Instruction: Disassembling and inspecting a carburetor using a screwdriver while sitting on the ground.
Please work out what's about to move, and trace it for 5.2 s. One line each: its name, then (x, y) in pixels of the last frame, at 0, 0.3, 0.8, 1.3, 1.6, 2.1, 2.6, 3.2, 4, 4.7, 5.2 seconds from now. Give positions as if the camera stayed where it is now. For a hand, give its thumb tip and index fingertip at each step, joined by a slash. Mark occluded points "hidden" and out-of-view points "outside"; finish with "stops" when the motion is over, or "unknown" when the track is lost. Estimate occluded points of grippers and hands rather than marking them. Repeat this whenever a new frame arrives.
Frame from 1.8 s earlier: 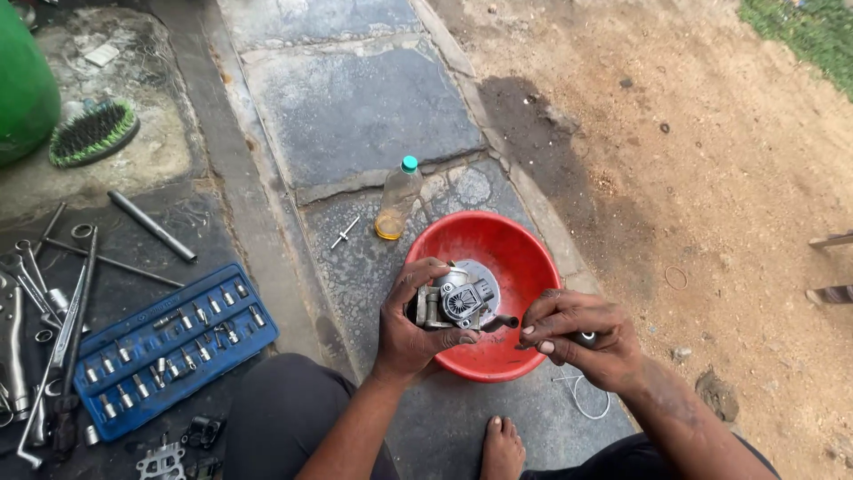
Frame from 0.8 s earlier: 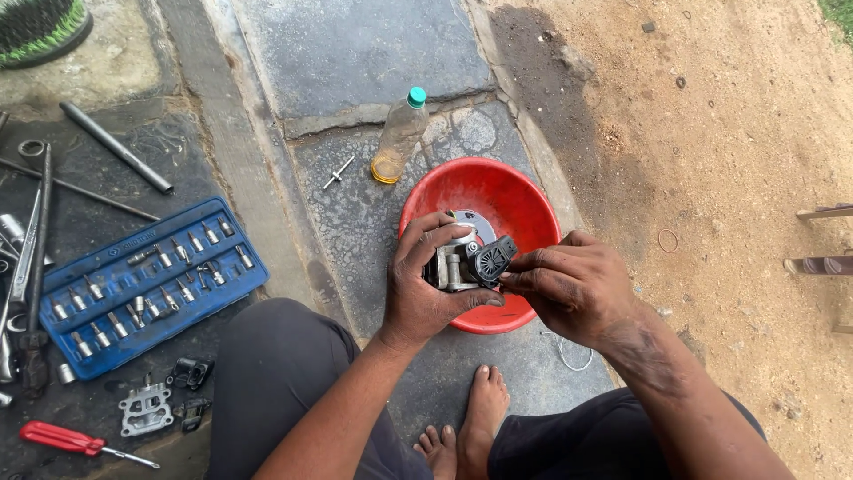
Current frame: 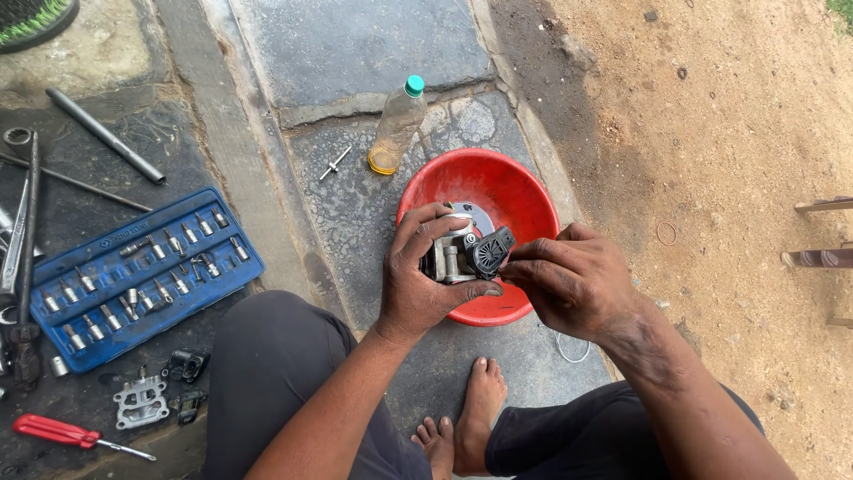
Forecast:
metal carburetor with black sensor and hose: (465, 253) (464, 254) (465, 254) (463, 254) (461, 254) (475, 271) (472, 272) (472, 272) (480, 279) (474, 272) (471, 271)
black-handled screwdriver: hidden hidden hidden (594, 286) (701, 290) (615, 295) (595, 289) (586, 289) (608, 304) (608, 312) (609, 291)
left hand: (500, 299)/(465, 223) (499, 296)/(464, 223) (498, 294)/(463, 225) (494, 295)/(459, 224) (494, 292)/(459, 228) (505, 312)/(478, 247) (502, 312)/(475, 250) (503, 314)/(474, 249) (503, 328)/(481, 259) (498, 321)/(474, 253) (495, 319)/(471, 252)
right hand: (515, 282)/(506, 269) (507, 282)/(505, 267) (513, 286)/(495, 274) (549, 293)/(543, 270) (775, 348)/(802, 299) (686, 335)/(782, 315) (635, 318)/(703, 305) (619, 310)/(664, 310) (631, 351)/(642, 314) (645, 386)/(667, 329) (681, 350)/(641, 280)

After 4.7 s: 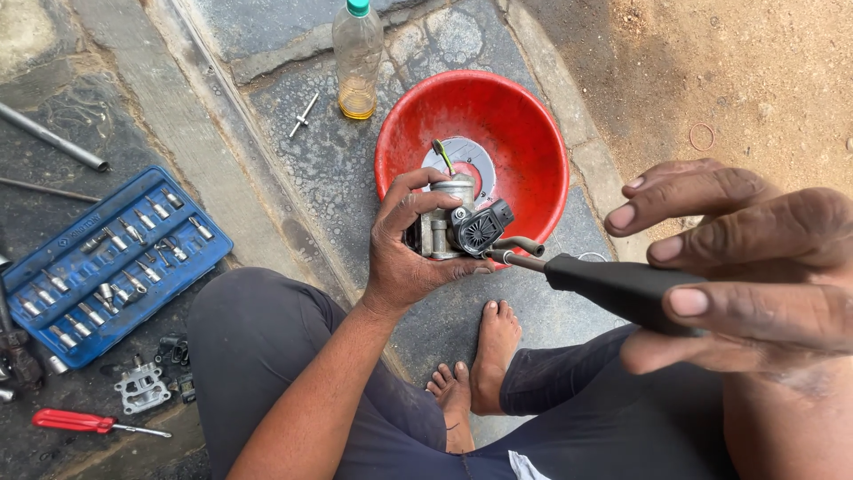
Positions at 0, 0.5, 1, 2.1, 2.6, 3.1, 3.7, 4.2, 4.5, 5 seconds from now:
metal carburetor with black sensor and hose: (458, 227) (455, 225) (455, 226) (468, 225) (478, 230) (480, 243) (489, 248) (490, 244) (490, 245) (482, 238)
black-handled screwdriver: (597, 281) (589, 266) (587, 268) (592, 196) (608, 147) (589, 119) (605, 110) (613, 136) (652, 216) (658, 250)
left hand: (490, 278)/(457, 205) (486, 276)/(454, 203) (485, 275)/(455, 203) (490, 273)/(444, 163) (483, 261)/(462, 191) (472, 237)/(467, 204) (496, 273)/(484, 201) (500, 276)/(483, 204) (505, 290)/(484, 209) (496, 288)/(470, 212)
right hand: (640, 367)/(668, 304) (680, 339)/(628, 253) (626, 377)/(620, 279) (629, 206)/(622, 135) (648, 156)/(667, 72) (625, 112)/(649, 30) (637, 93)/outside (658, 119)/(688, 7) (767, 197)/(770, 129) (740, 273)/(775, 200)

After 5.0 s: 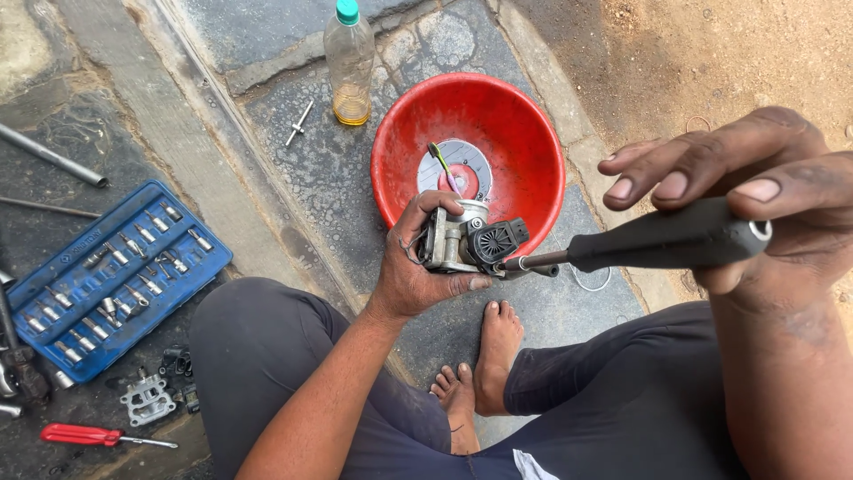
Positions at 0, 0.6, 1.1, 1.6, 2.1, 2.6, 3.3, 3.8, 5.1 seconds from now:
metal carburetor with black sensor and hose: (471, 240) (466, 239) (462, 235) (460, 261) (452, 266) (445, 269) (444, 267) stops
black-handled screwdriver: (629, 247) (624, 250) (624, 259) (594, 272) (578, 280) (568, 287) (577, 297) (571, 287) (571, 284)
left hand: (485, 289)/(458, 214) (481, 289)/(454, 213) (477, 286)/(447, 210) (474, 299)/(446, 231) (467, 305)/(442, 240) (467, 297)/(439, 237) (460, 302)/(436, 241) (459, 297)/(432, 236) (459, 293)/(431, 233)
right hand: (714, 267)/(738, 192) (743, 176)/(665, 192) (711, 288)/(697, 214) (617, 290)/(661, 232) (589, 301)/(630, 265) (610, 285)/(615, 267) (611, 308)/(624, 276) (586, 307)/(611, 279) (610, 284)/(613, 274)

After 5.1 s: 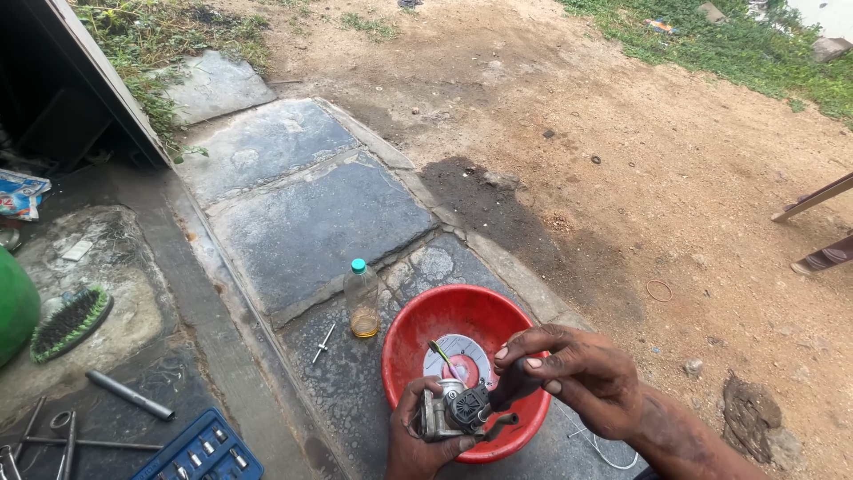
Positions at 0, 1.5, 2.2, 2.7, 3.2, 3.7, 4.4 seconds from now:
right hand: (546, 382)/(529, 370) (548, 401)/(535, 378) (554, 408)/(547, 376) (552, 407)/(545, 372) (570, 382)/(546, 375) (560, 387)/(545, 378) (559, 397)/(554, 379)

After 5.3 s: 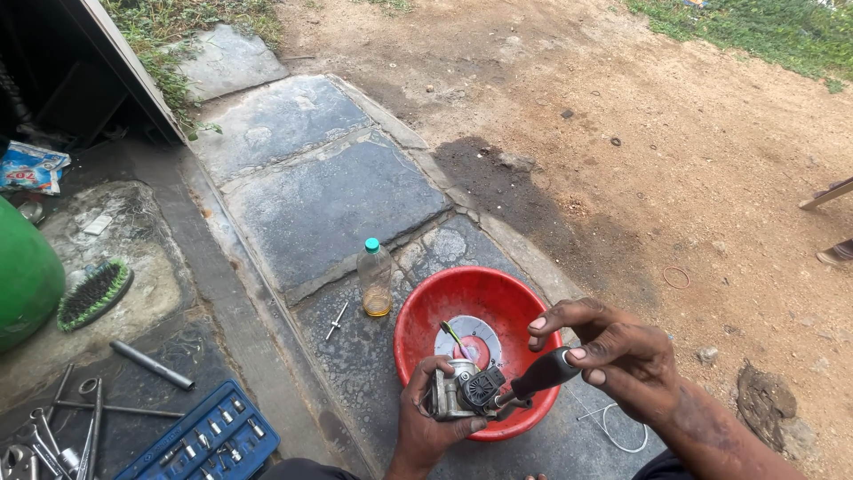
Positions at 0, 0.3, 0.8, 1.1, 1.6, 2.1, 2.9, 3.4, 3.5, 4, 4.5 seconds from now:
right hand: (588, 373)/(572, 362) (586, 377)/(574, 364) (579, 382)/(571, 364) (580, 392)/(578, 362) (594, 371)/(580, 360) (588, 375)/(577, 366) (583, 374)/(575, 364) (581, 381)/(577, 367) (582, 382)/(578, 366) (582, 385)/(578, 363) (584, 369)/(573, 357)

